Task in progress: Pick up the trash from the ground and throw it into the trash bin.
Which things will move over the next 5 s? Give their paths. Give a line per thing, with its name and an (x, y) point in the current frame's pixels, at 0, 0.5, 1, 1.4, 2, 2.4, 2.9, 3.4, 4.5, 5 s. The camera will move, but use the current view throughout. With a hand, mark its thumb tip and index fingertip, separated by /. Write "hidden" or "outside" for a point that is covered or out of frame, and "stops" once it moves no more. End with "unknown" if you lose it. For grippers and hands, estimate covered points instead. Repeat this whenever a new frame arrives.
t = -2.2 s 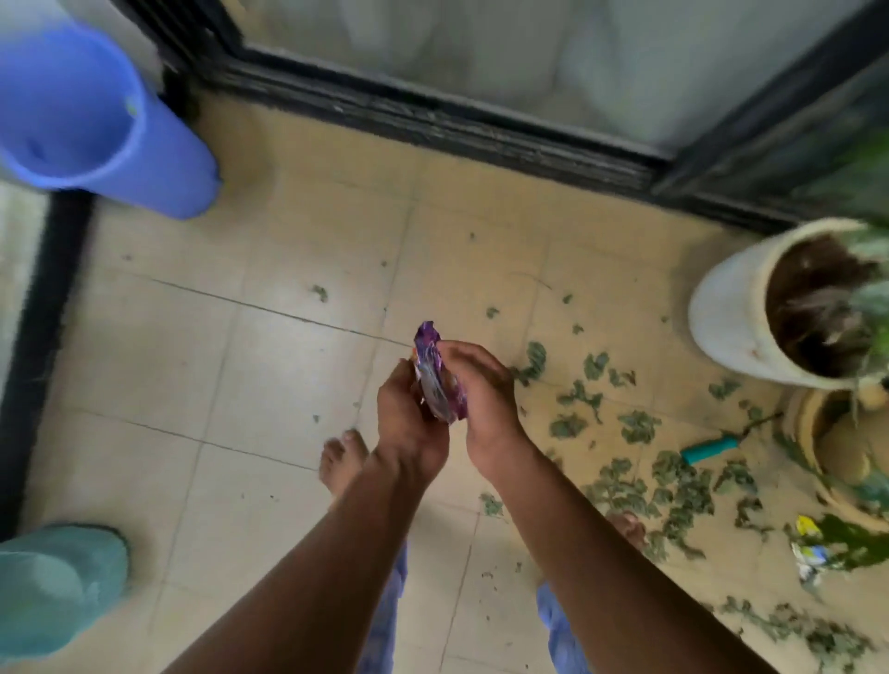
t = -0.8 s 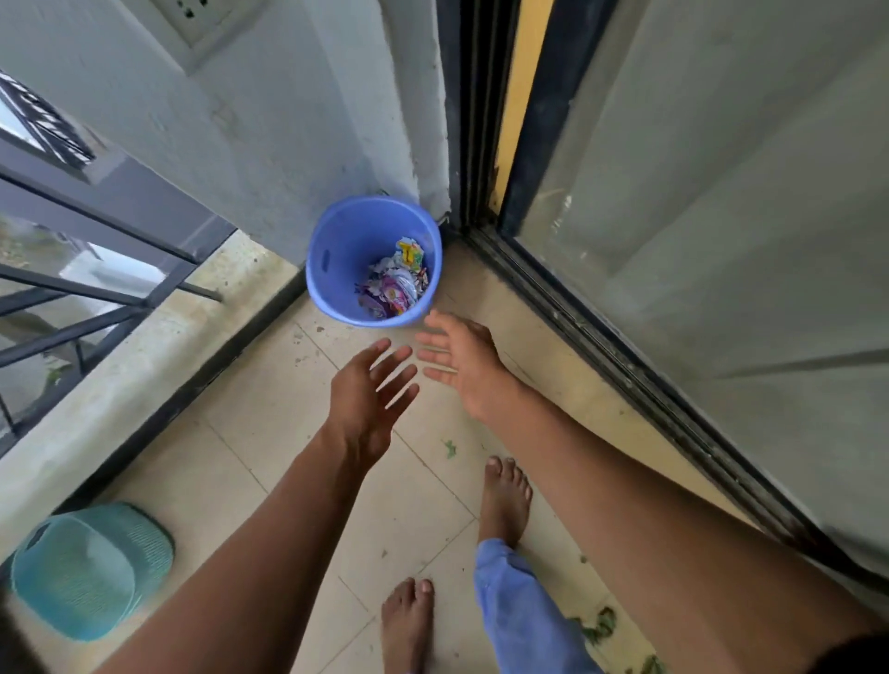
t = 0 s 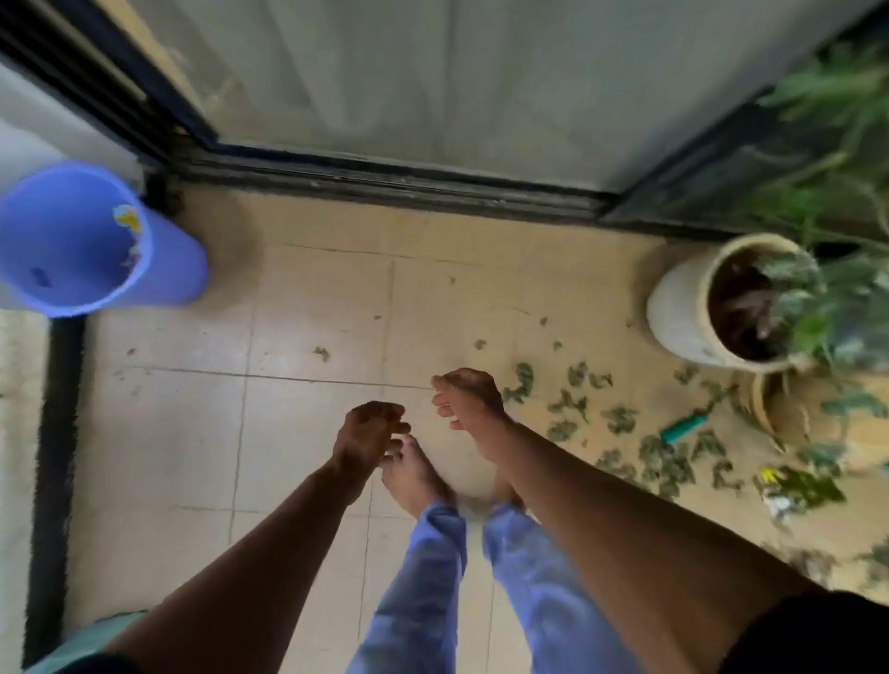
purple snack wrapper: hidden (816, 649) (816, 649) (816, 649) (816, 649) (816, 649) (846, 658) (867, 628) hidden (781, 533)
small white paper ball: hidden (826, 614) (826, 614) (826, 614) (826, 614) (826, 614) (826, 614) (826, 614) hidden (718, 509)
left hand: (394, 415)/(405, 418) (613, 519)/(610, 519) (806, 615)/(804, 616) outside outside (860, 622)/(850, 622) (841, 620)/(819, 618) (875, 619)/(861, 628) (851, 562)/(857, 576) (780, 522)/(787, 524)
right hand: (433, 384)/(439, 392) (649, 492)/(644, 500) (826, 615)/(815, 614) outside/(880, 653) outside (840, 663)/(831, 671) (837, 662)/(830, 667) (867, 633)/(881, 633) (853, 581)/(856, 578) (800, 511)/(802, 498)

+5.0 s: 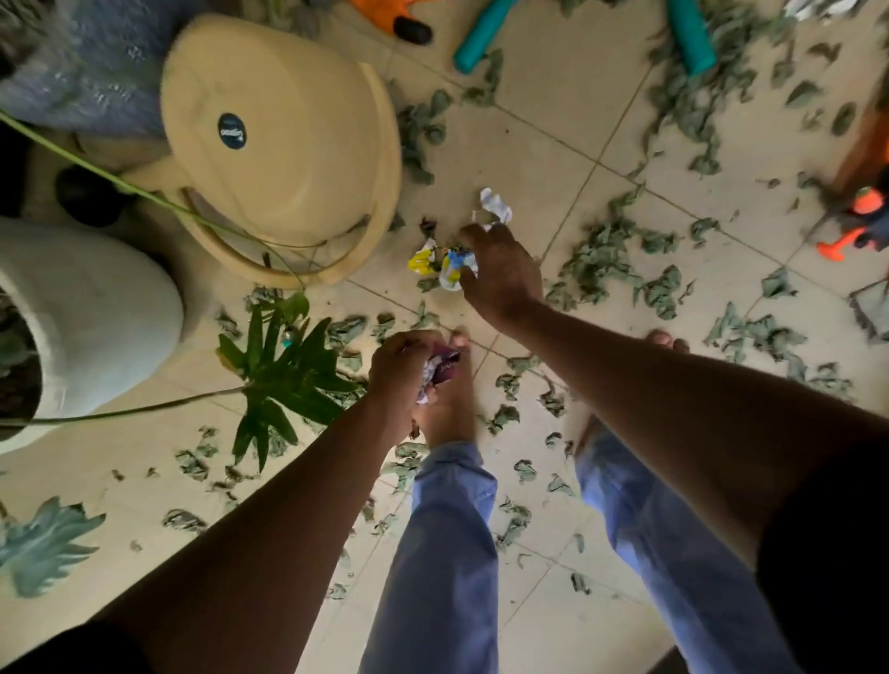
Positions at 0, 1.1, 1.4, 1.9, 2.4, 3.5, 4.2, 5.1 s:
purple snack wrapper: (444, 367) (445, 368) (437, 367) (424, 365) hidden hidden (464, 363) (217, 639)
blue and white crumpled wrapper: (456, 267) (450, 285) (435, 319) (413, 371) hidden hidden hidden hidden
small white paper scrap: (502, 270) (502, 270) (502, 270) (502, 270) (502, 270) (502, 270) (492, 285) hidden
left hand: (430, 356)/(444, 341) (426, 340)/(447, 348) (423, 321)/(450, 338) (400, 347)/(417, 348) (414, 303)/(454, 320) (450, 291)/(467, 313) (448, 335)/(457, 337) (97, 381)/(125, 325)
right hand: (469, 270)/(463, 242) (458, 289)/(459, 283) (443, 376)/(442, 369) (429, 257)/(419, 243) (440, 343)/(429, 340) (459, 331)/(456, 331) (514, 270)/(499, 257) (211, 373)/(101, 350)

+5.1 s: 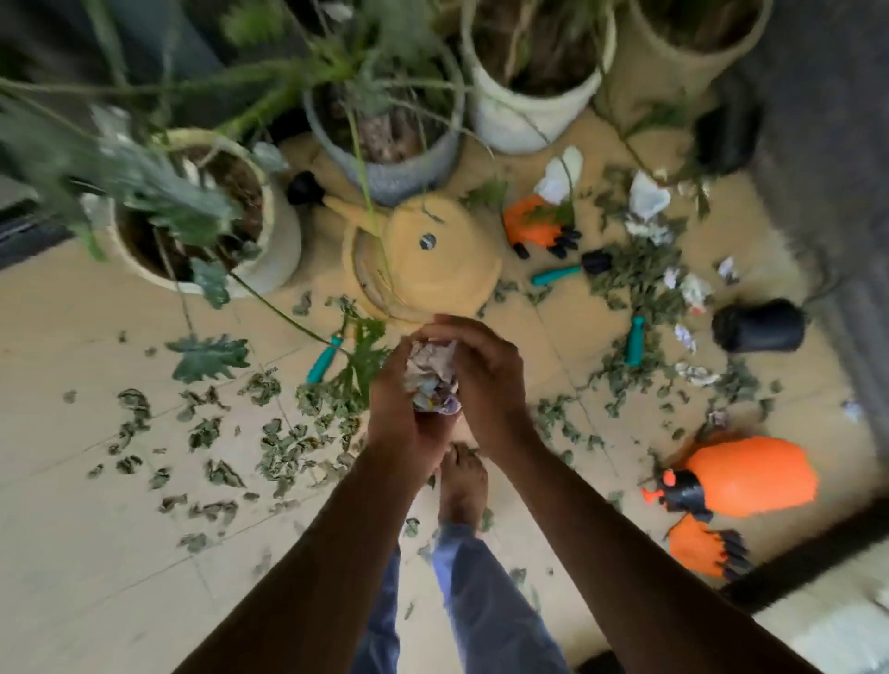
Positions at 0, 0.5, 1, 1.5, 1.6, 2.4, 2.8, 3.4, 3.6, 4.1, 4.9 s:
purple snack wrapper: (284, 462) (67, 513) outside outside outside outside outside hidden hidden hidden hidden
blue and white crumpled wrapper: hidden (76, 480) outside outside outside hidden hidden hidden hidden hidden hidden
left hand: (424, 339)/(448, 334) (19, 487)/(55, 431) outside outside outside outside outside outside outside (36, 491)/(78, 487) (494, 463)/(500, 473)
right hand: (461, 361)/(432, 333) (35, 445)/(16, 429) outside outside outside outside outside outside outside (72, 496)/(69, 492) (559, 482)/(542, 487)

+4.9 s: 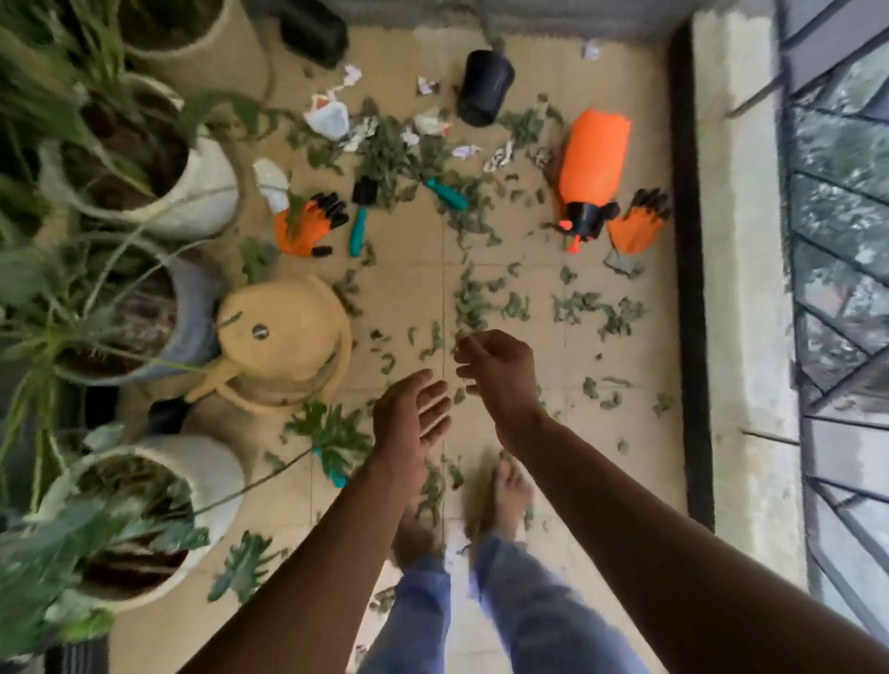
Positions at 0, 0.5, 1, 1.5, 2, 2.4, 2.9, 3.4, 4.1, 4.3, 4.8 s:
dark printed paper ball: (542, 157) (542, 157) (542, 157) (542, 157) (511, 188) (486, 213) (455, 244) hidden hidden hidden hidden
twisted printed white paper: (499, 157) (499, 157) (499, 157) (499, 157) (499, 157) (499, 157) (494, 173) (434, 161) hidden hidden hidden
pale lilac paper scrap: (465, 150) (465, 150) (465, 150) (465, 150) (465, 150) (465, 150) (465, 150) (465, 150) (465, 150) (457, 154) (448, 161)
left hand: (428, 379)/(440, 377) (504, 204)/(511, 207) (493, 117)/(499, 129) (465, 156)/(470, 168) (486, 156)/(493, 162) (494, 145)/(499, 149) (458, 192)/(459, 194) (441, 169)/(447, 155) (439, 174)/(444, 183) (431, 187)/(437, 189) (411, 175)/(425, 203)
right hand: (462, 335)/(459, 351) (539, 178)/(537, 194) (531, 119)/(524, 124) (533, 168)/(531, 165) (525, 187)/(527, 178) (495, 156)/(491, 152) (509, 161)/(496, 159) (465, 163)/(458, 161) (453, 139)/(447, 143) (470, 135)/(458, 134) (463, 137)/(459, 141)

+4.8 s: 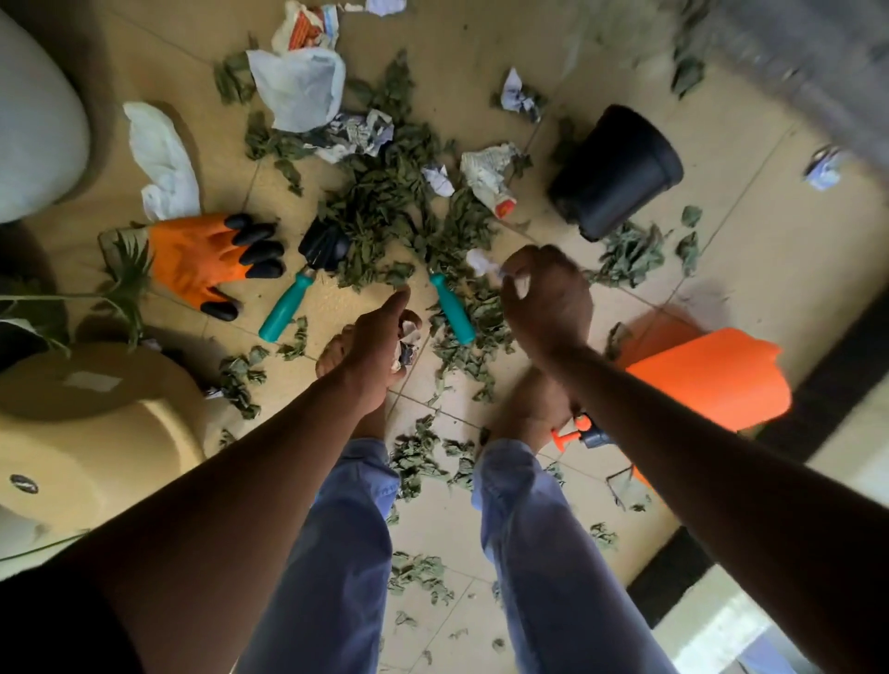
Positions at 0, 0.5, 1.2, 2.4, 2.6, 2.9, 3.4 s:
crumpled white paper piece: (518, 94) (518, 94) (465, 163) hidden hidden hidden hidden
small white paper scrap: (438, 181) (438, 181) (438, 181) (438, 181) (448, 197) (378, 284) hidden
left hand: (403, 286)/(413, 320) (409, 245)/(422, 267) (388, 262)/(414, 259) (361, 301)/(378, 314) (372, 298)/(390, 311) (349, 243)/(377, 290) (334, 306)/(338, 299)
right hand: (521, 272)/(511, 272) (483, 192)/(467, 199) (476, 164)/(477, 161) (453, 188)/(462, 186) (465, 206)/(459, 207) (392, 285)/(395, 287) (359, 161)/(348, 143)

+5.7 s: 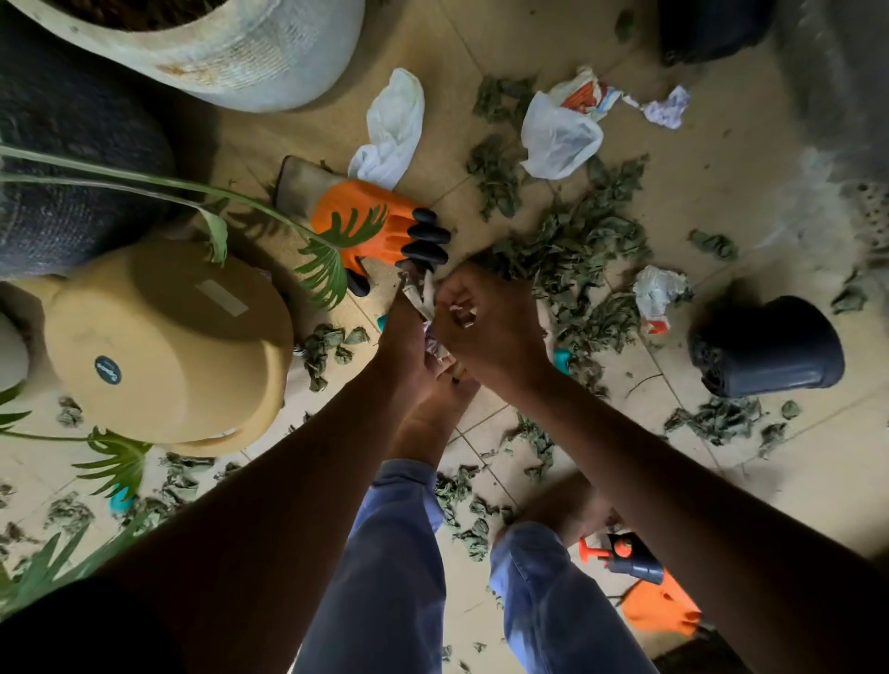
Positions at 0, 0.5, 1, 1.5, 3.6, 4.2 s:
crumpled newspaper piece: (424, 300) (418, 322) (414, 340) hidden hidden hidden
long white tissue: (390, 128) (390, 128) (440, 139) (416, 346) hidden (389, 427)
right hand: (442, 311)/(444, 309) (424, 198)/(405, 147) (460, 162)/(462, 156) (424, 346)/(428, 325) unknown

